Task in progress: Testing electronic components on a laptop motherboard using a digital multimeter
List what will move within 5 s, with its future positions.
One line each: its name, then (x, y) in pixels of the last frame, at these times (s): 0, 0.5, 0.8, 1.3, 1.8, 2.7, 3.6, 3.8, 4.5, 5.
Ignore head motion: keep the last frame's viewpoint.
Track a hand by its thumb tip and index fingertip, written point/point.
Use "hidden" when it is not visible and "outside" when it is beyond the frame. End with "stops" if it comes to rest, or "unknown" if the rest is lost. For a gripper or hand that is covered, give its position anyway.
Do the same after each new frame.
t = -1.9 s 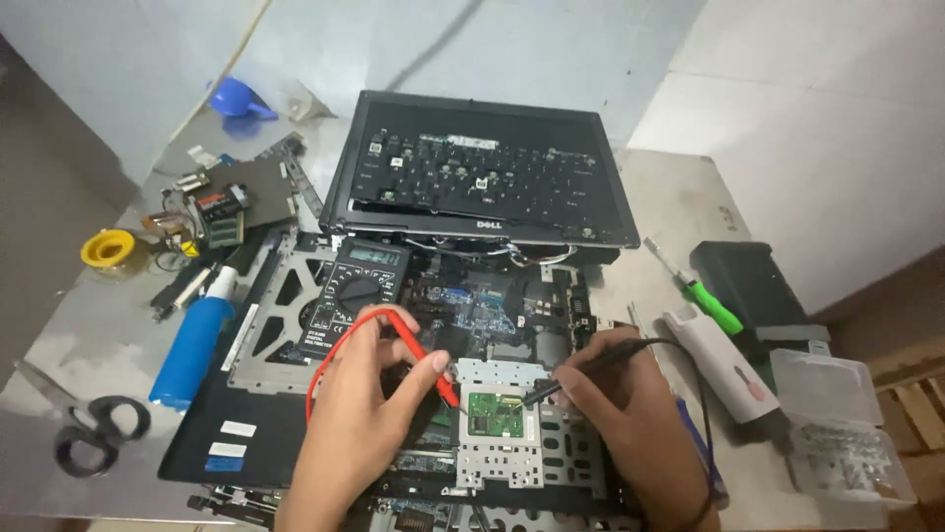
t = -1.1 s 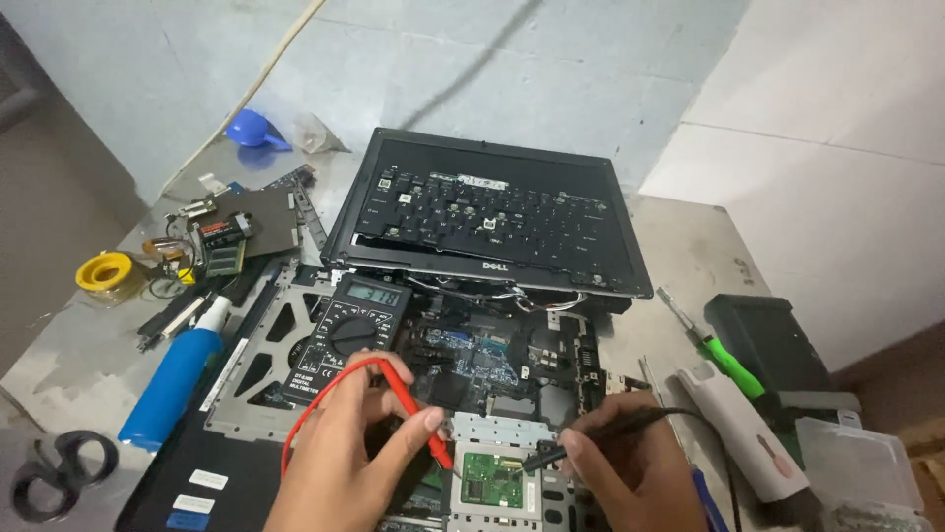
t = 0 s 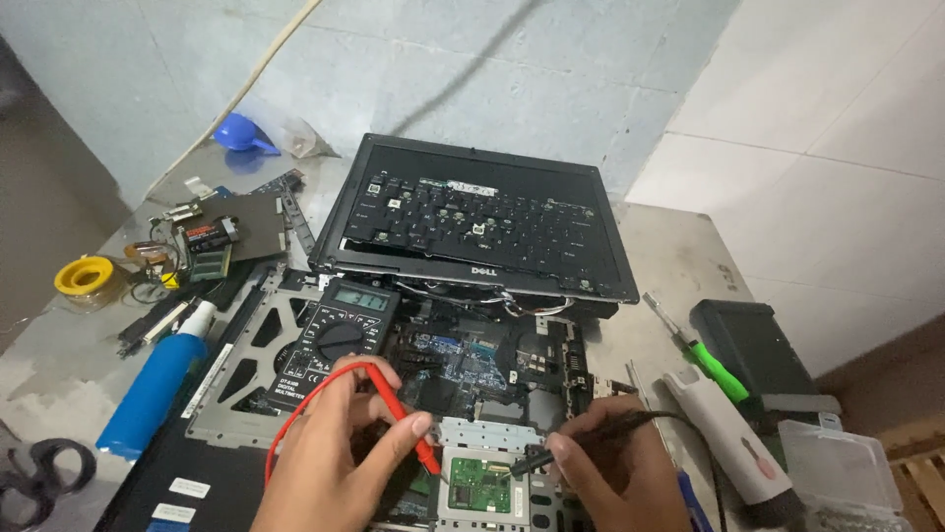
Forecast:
red multimeter probe: (405, 418) (414, 410) (426, 413) (419, 411) (418, 415) (421, 412) (426, 416) (427, 416) (420, 411) (421, 411)
left hand: (425, 413)/(399, 398) (434, 417)/(391, 416) (448, 424)/(418, 403) (439, 417)/(417, 397) (436, 418)/(414, 399) (439, 417)/(413, 401) (445, 416)/(414, 412) (443, 417)/(418, 412) (437, 415)/(418, 396) (436, 414)/(420, 402)

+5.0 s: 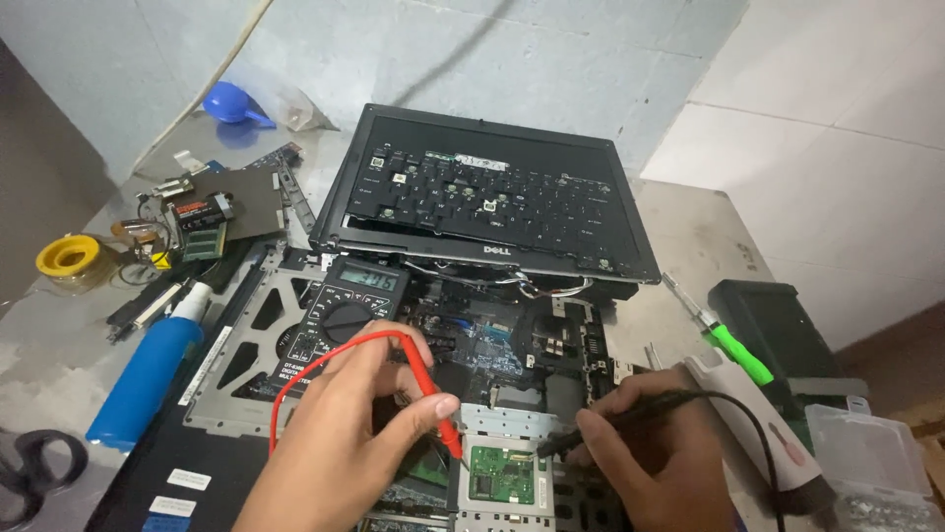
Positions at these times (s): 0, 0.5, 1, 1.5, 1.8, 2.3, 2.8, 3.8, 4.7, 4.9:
black multimeter probe: (608, 421) (609, 422) (605, 421) (597, 419) (598, 418) (622, 418) (641, 432) (608, 425) stops
left hand: (450, 399)/(432, 386) (449, 395)/(428, 373) (449, 393)/(416, 397) (449, 391)/(410, 400) (450, 393)/(414, 392) (447, 391)/(424, 385) (449, 394)/(415, 389) (449, 393)/(419, 388) (450, 396)/(431, 375) (449, 397)/(429, 380)
right hand: (584, 419)/(609, 406) (586, 415)/(611, 404) (583, 418)/(609, 407) (580, 417)/(602, 406) (576, 419)/(602, 404) (612, 409)/(641, 402) (630, 413)/(656, 413) (583, 416)/(609, 410) stops

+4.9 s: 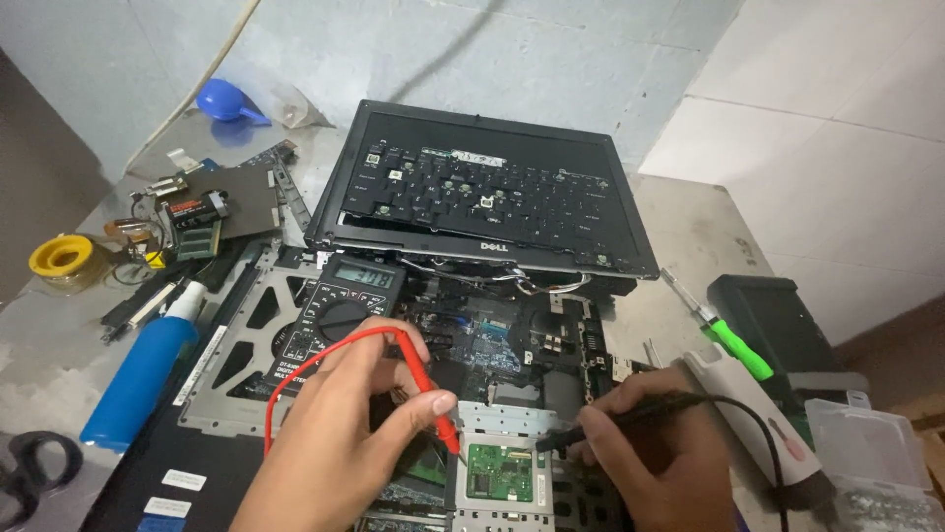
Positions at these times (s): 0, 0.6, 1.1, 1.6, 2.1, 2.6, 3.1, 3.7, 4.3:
left hand: (446, 396)/(426, 379) (444, 393)/(411, 381) (446, 394)/(403, 401) (447, 391)/(409, 394) (446, 391)/(408, 390) (445, 392)/(400, 398) (441, 385)/(415, 374) (443, 387)/(413, 379) (442, 386)/(389, 395)

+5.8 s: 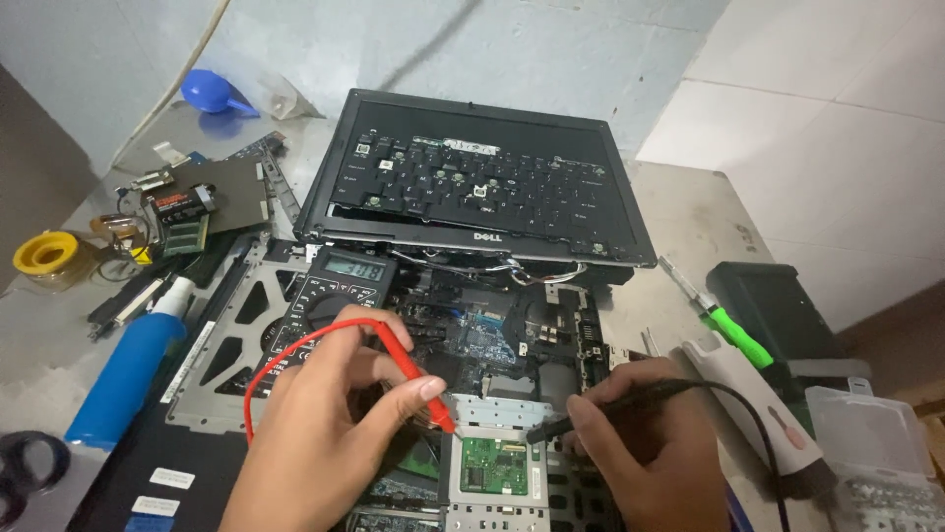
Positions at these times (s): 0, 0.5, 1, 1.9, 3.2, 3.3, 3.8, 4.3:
red multimeter probe: (416, 378) (424, 385) (425, 384) (426, 384) hidden hidden hidden (440, 417)
left hand: (435, 380)/(394, 374) (444, 393)/(391, 403) (446, 393)/(391, 400) (446, 392)/(406, 387) (409, 481)/(315, 324) (378, 500)/(341, 327) (476, 371)/(472, 360) (460, 416)/(429, 406)
right hand: (576, 405)/(602, 398) (574, 404)/(600, 398) (575, 409)/(600, 401) (569, 412)/(595, 405) (173, 355)/(165, 317) (186, 351)/(173, 316) (205, 320)/(190, 291) (350, 308)/(342, 312)

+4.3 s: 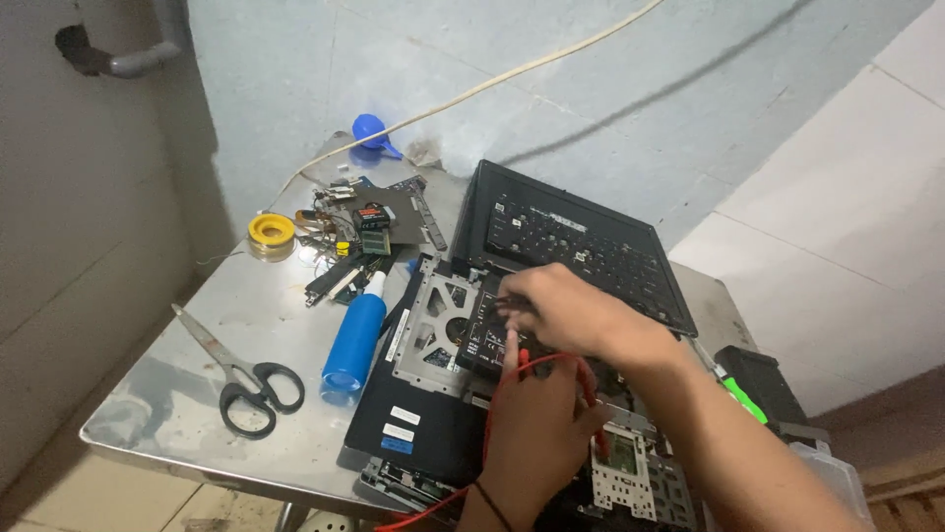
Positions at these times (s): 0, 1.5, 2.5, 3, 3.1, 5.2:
black multimeter probe: hidden (717, 478) (687, 456) (687, 455) (683, 457) hidden
black multimeter's rotary dial: (512, 315) (563, 331) stops
left hand: (610, 410)/(585, 400) (621, 417)/(599, 407) (594, 411)/(570, 416) (602, 411)/(577, 416) (602, 412)/(574, 417) (608, 413)/(579, 399)
right hand: (516, 323)/(506, 326) (702, 482)/(717, 482) (673, 449)/(675, 452) (671, 445)/(675, 449) (667, 444)/(670, 448) unknown

